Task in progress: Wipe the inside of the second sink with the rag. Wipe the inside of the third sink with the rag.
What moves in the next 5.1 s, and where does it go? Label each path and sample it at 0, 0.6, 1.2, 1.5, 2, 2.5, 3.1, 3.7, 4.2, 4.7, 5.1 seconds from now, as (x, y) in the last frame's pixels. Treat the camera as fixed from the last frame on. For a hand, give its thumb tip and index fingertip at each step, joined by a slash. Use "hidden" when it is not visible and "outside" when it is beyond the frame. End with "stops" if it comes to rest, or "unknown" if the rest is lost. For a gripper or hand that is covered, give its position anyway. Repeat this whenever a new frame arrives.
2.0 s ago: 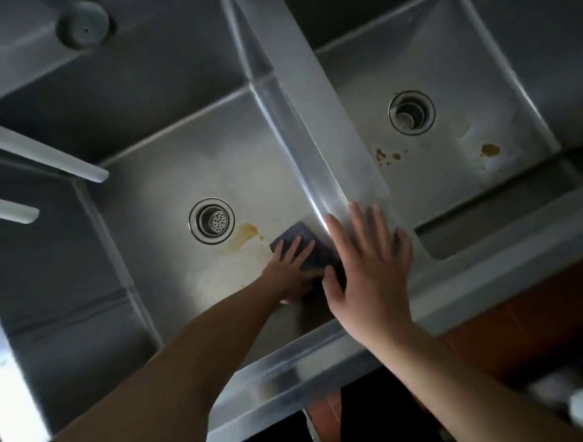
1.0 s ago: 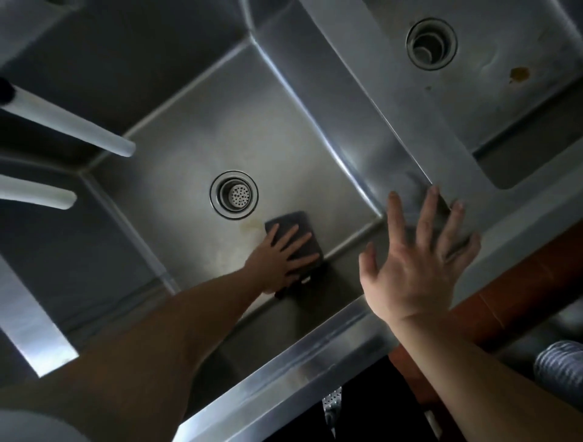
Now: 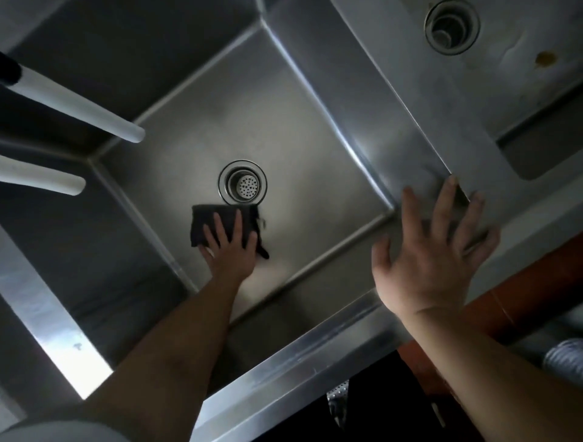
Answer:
dark gray rag: (226, 228) (239, 273) (247, 276) (302, 238) (363, 199) (284, 176) (273, 227) (168, 414) (266, 392) (309, 348) (498, 217)
left hand: (254, 239)/(238, 216) (260, 251)/(243, 269) (240, 311)/(254, 291) (297, 270)/(310, 253) (363, 228)/(376, 210) (306, 188)/(293, 161) (266, 263)/(286, 237) outside/(182, 403) outside (258, 397)/(219, 360) (385, 286)/(371, 236)
right hand: (387, 242)/(415, 193) (388, 241)/(416, 192) (415, 257)/(467, 215) (403, 256)/(443, 222) (404, 259)/(435, 223) (407, 261)/(428, 226) (405, 262)/(425, 231) (402, 285)/(409, 239) (272, 402)/(252, 350) (319, 392)/(307, 359) (539, 254)/(518, 250)

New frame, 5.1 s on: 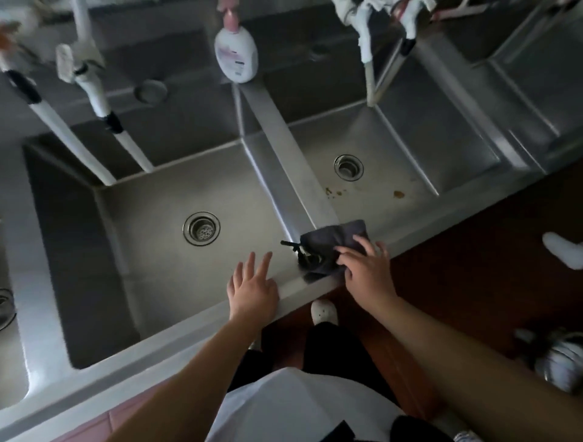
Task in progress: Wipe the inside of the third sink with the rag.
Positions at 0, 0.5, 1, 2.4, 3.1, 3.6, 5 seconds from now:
dark gray rag: (332, 248) (325, 221) (265, 125) (394, 174) (384, 128) (319, 163) (297, 152)
left hand: (270, 281)/(267, 251) (277, 256)/(260, 255) (275, 263)/(263, 269) (319, 197)/(289, 178) (318, 170)/(292, 144) (311, 171)/(290, 145) (310, 173)/(289, 148)
right hand: (351, 271)/(341, 267) (307, 236)/(313, 203) (251, 144)/(258, 107) (403, 160)/(378, 171) (383, 141)/(388, 123) (314, 184)/(306, 164) (286, 164)/(281, 150)

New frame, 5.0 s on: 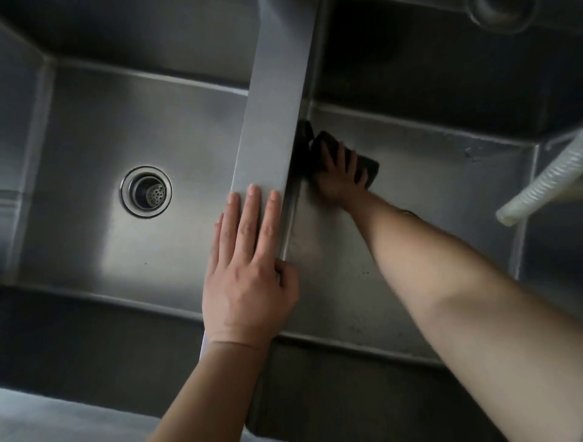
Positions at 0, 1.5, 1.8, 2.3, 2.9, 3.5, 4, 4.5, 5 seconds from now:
dark gray rag: (343, 164) (352, 325) (315, 299) (362, 273) (342, 199) (426, 177) (470, 164) (501, 181) (485, 265)
left hand: (272, 261)/(265, 192) (334, 320)/(366, 288) (311, 339)/(316, 291) (361, 303)/(372, 267) (372, 204)/(342, 174) (447, 192)/(433, 152) (498, 162)/(477, 138) (511, 193)/(525, 170) (478, 289)/(508, 287)
right hand: (312, 173)/(322, 145) (349, 373)/(335, 331) (413, 353)/(417, 309) (430, 309)/(476, 270) outside outside outside outside outside

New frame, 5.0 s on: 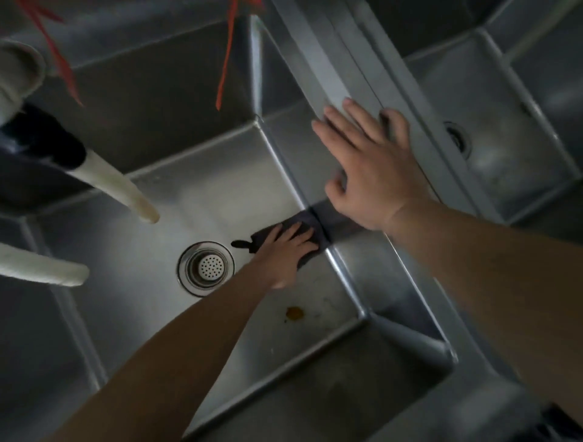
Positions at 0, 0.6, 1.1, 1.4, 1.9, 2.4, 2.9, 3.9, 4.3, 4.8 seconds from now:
dark gray rag: (290, 239) (300, 247) (324, 310) (260, 349) (219, 348) (279, 259) (240, 366) (279, 304) (265, 229) (265, 285)
left hand: (298, 262)/(318, 242) (320, 260)/(312, 235) (324, 335)/(343, 318) (259, 374)/(284, 356) (214, 372)/(234, 342) (288, 277)/(294, 246) (236, 394)/(243, 346) outside/(166, 400) (166, 414)/(137, 378) outside/(77, 425)
right hand: (336, 176)/(323, 121) (398, 397)/(459, 355) (345, 409)/(392, 360) (348, 416)/(385, 363) (349, 410)/(388, 362) (354, 412)/(389, 364) (345, 410)/(371, 361) (259, 314)/(273, 277) (240, 240)/(249, 207) (247, 305)/(269, 275)

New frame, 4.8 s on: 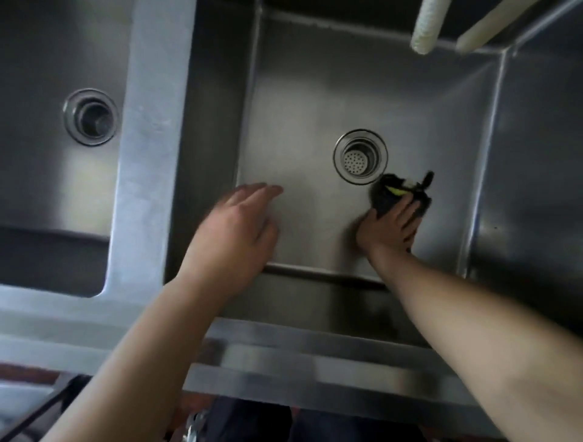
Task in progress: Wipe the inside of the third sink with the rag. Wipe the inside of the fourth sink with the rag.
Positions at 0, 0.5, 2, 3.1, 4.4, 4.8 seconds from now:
dark gray rag: (400, 206) (283, 239) (379, 197) outside (380, 384) outside
left hand: (267, 217)/(275, 183) (197, 255)/(161, 186) (297, 264)/(293, 226) outside (259, 380)/(250, 320) (529, 390)/(522, 332)
right hand: (373, 210)/(408, 200) (271, 234)/(288, 238) (355, 229)/(353, 199) outside/(283, 408) (328, 388)/(349, 316) outside

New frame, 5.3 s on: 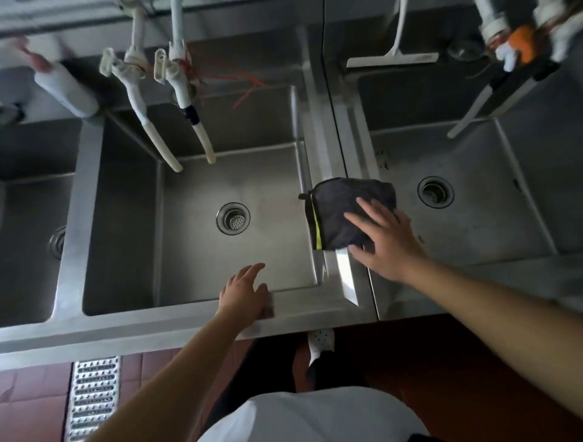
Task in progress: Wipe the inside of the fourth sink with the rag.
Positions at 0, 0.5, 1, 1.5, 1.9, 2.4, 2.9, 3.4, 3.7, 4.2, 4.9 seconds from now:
dark gray rag: (349, 212) (329, 144) (329, 191) (346, 244) (398, 214) (458, 226) (381, 270) (377, 284) (380, 287) (493, 238) (436, 137)
left hand: (263, 283)/(263, 262) (256, 264)/(254, 245) (269, 239)/(270, 222) (335, 238)/(324, 198) (371, 216)/(378, 197) (410, 239)/(409, 217) (346, 254)/(347, 240) (350, 286)/(349, 255) (362, 282)/(363, 260) (480, 228)/(495, 200) (393, 172)/(363, 152)
right hand: (347, 245)/(345, 211) (299, 164)/(306, 130) (313, 211)/(317, 192) (368, 243)/(376, 231) (423, 203)/(416, 191) (487, 205)/(489, 197) (415, 245)/(404, 238) (401, 279)/(410, 235) (403, 273)/(404, 260) (522, 255)/(484, 217) (432, 143)/(435, 136)

